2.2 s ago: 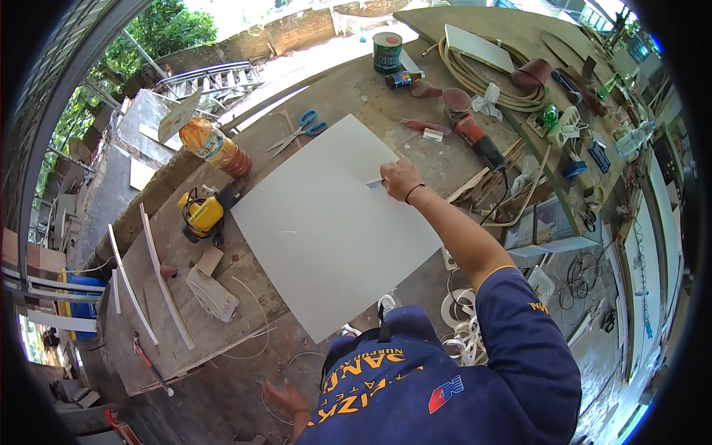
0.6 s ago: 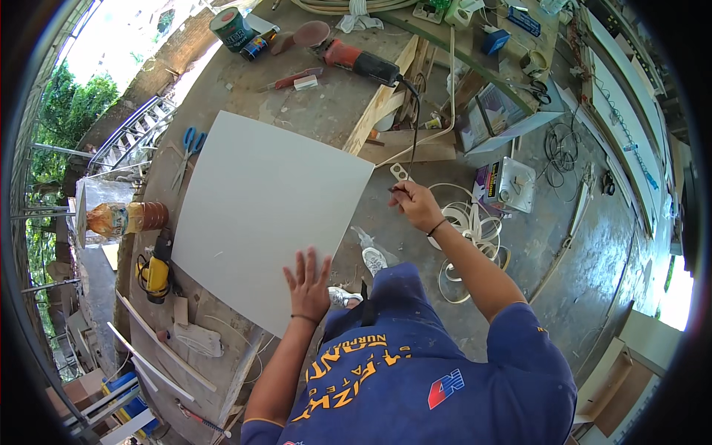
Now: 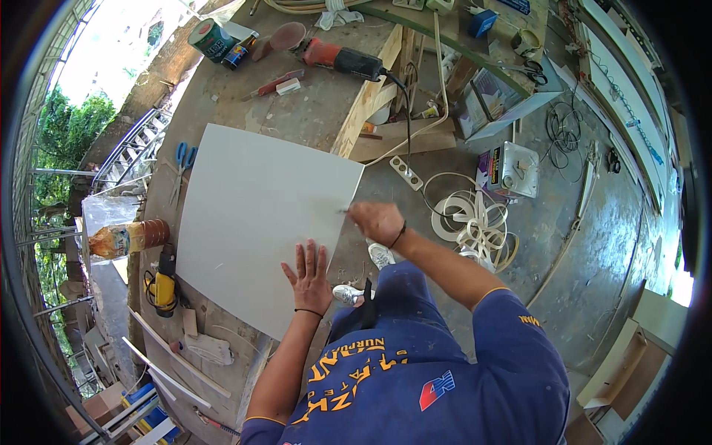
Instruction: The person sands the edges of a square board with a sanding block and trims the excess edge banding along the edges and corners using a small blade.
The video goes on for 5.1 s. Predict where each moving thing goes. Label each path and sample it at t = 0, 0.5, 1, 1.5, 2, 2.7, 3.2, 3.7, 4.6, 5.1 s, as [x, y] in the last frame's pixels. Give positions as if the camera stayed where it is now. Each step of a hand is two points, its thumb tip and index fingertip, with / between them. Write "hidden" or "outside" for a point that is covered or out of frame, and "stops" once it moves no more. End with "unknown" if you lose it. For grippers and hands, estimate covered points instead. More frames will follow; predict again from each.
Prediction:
small metal blade: [345, 210] [352, 192] [376, 134] [360, 167] [340, 214] [355, 176] [348, 196] [379, 135] [415, 183] [369, 168]
right hand: [350, 216]/[353, 212] [362, 196]/[360, 193] [378, 153]/[377, 148] [368, 173]/[368, 170] [355, 206]/[349, 202] [368, 184]/[364, 181] [357, 198]/[361, 193] [390, 142]/[392, 141] [412, 194]/[412, 189] [375, 168]/[366, 158]

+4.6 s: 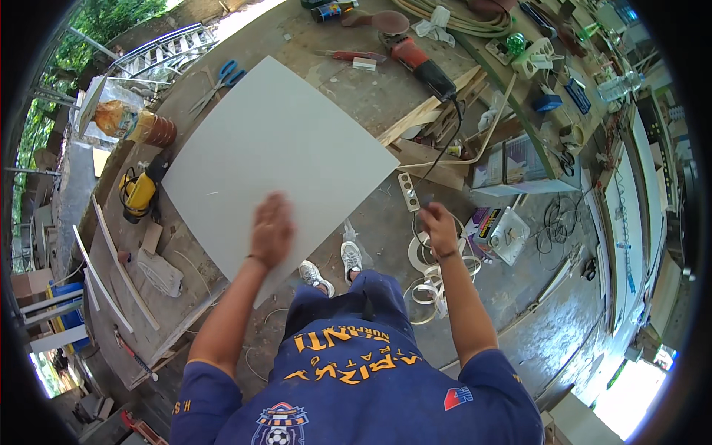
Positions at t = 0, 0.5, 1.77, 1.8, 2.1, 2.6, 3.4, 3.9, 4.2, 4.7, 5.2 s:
small metal blade: [427, 204] [397, 171] [403, 156] [401, 156] [325, 233] [371, 190] [270, 298] [249, 319] [286, 278] [249, 318] [261, 299]
left hand: [290, 226]/[286, 201] [242, 238]/[227, 213] [250, 232]/[233, 207] stops
right hand: [420, 211]/[421, 207] [403, 173]/[400, 161] [406, 170]/[403, 156] [405, 168]/[403, 154] [332, 247]/[323, 235] [372, 201]/[372, 188] [283, 307]/[281, 303] [267, 323]/[253, 312] [293, 293]/[279, 280] [267, 318]/[253, 309] [274, 311]/[256, 299]

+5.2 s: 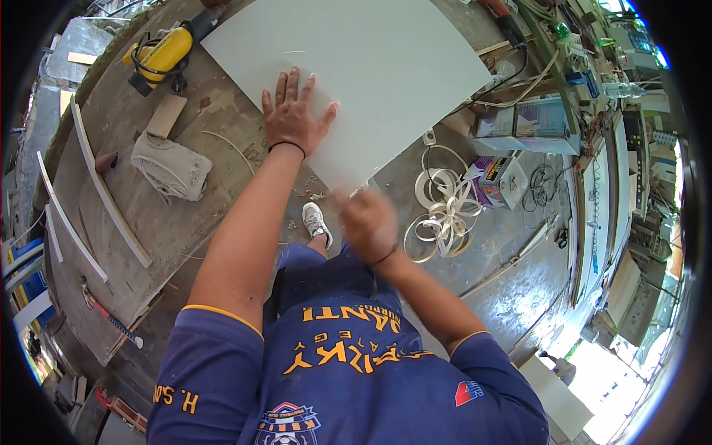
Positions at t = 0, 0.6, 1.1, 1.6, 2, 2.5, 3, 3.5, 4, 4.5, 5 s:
small metal blade: [337, 195] [368, 175] [312, 221] [375, 161] [357, 176] [334, 194] [313, 213] [408, 137] [371, 165] [324, 205] [444, 175]
right hand: [351, 212]/[334, 193] [374, 191]/[363, 170] [339, 227]/[324, 211] [374, 185]/[364, 164] [304, 214]/[301, 202] [346, 194]/[339, 177] [334, 210]/[328, 192] [410, 152]/[405, 138] [378, 178]/[370, 163] [333, 218]/[323, 208] [432, 181]/[438, 170]

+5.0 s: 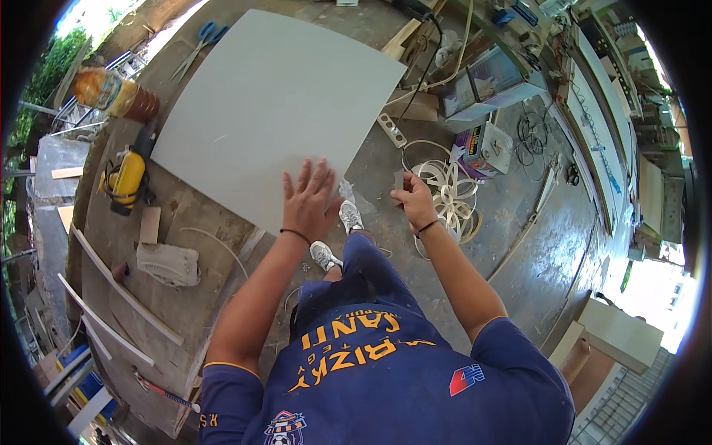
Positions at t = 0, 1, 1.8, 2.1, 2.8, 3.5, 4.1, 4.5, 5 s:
small metal blade: [399, 181] [322, 187] [386, 90] [300, 232] [321, 195] [300, 273] [386, 139] [377, 27] hidden
left hand: [334, 195]/[329, 169] [322, 216]/[326, 201] [307, 252]/[276, 237] [274, 246]/[283, 242] [265, 223]/[269, 227] [284, 243]/[291, 243] [308, 246]/[308, 255] [306, 263]/[310, 266] [363, 335]/[369, 334]
right hand: [390, 192]/[393, 179] [347, 181]/[330, 171] [393, 105]/[378, 92] [315, 239]/[299, 232] [333, 205]/[317, 195] [316, 285]/[306, 280] [391, 152]/[386, 139] [377, 33]/[376, 31] [320, 31]/[314, 16]

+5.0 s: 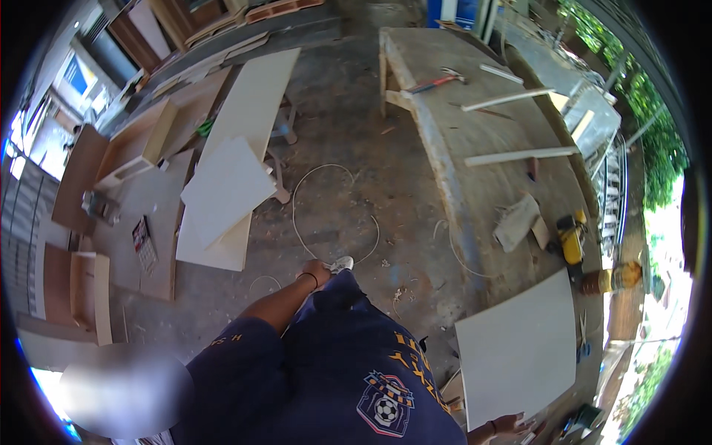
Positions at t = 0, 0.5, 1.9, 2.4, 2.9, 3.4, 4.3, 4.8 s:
white square board: [227, 189] [227, 189] [266, 138] [464, 311] [487, 362] [497, 354] [506, 357] [497, 359]
small white edge trimmer block: [527, 441] [527, 441] [527, 441] [527, 441] [527, 441] [527, 441] outside outside
left hand: [327, 270]/[321, 272] [251, 235]/[257, 242] [208, 191]/[222, 177] [345, 303]/[376, 300] [417, 369]/[418, 378] [438, 387]/[435, 400] [483, 326]/[494, 313] [497, 332]/[518, 322]
right hand: [526, 415]/[537, 418] [470, 306]/[485, 299] [329, 233]/[335, 232] [408, 415]/[414, 413] outside/[447, 443] [487, 433]/[481, 435] outside outside

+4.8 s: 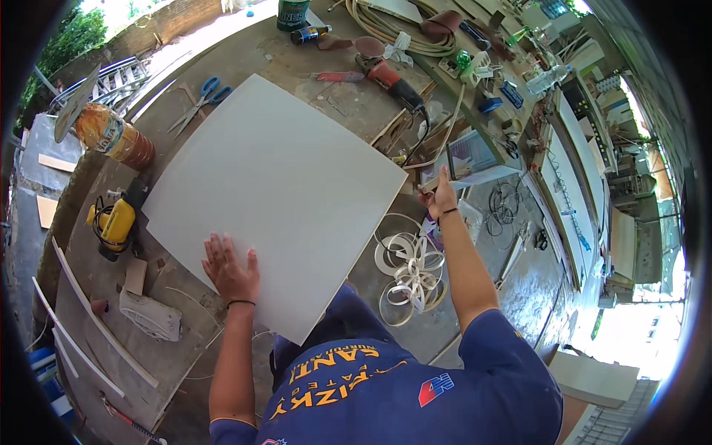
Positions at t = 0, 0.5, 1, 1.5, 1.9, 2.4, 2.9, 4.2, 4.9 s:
small white edge trimmer block: [429, 186] [410, 171] [406, 162] [409, 167] [401, 185] [366, 245] [357, 257] [317, 358] [314, 342]
right hand: [443, 164]/[427, 173] [415, 151]/[415, 165] [411, 149]/[414, 161] [417, 151]/[419, 162] [408, 170]/[411, 182] [376, 231]/[377, 239] [369, 242]/[370, 250] [316, 362]/[319, 349] [323, 351]/[331, 338]

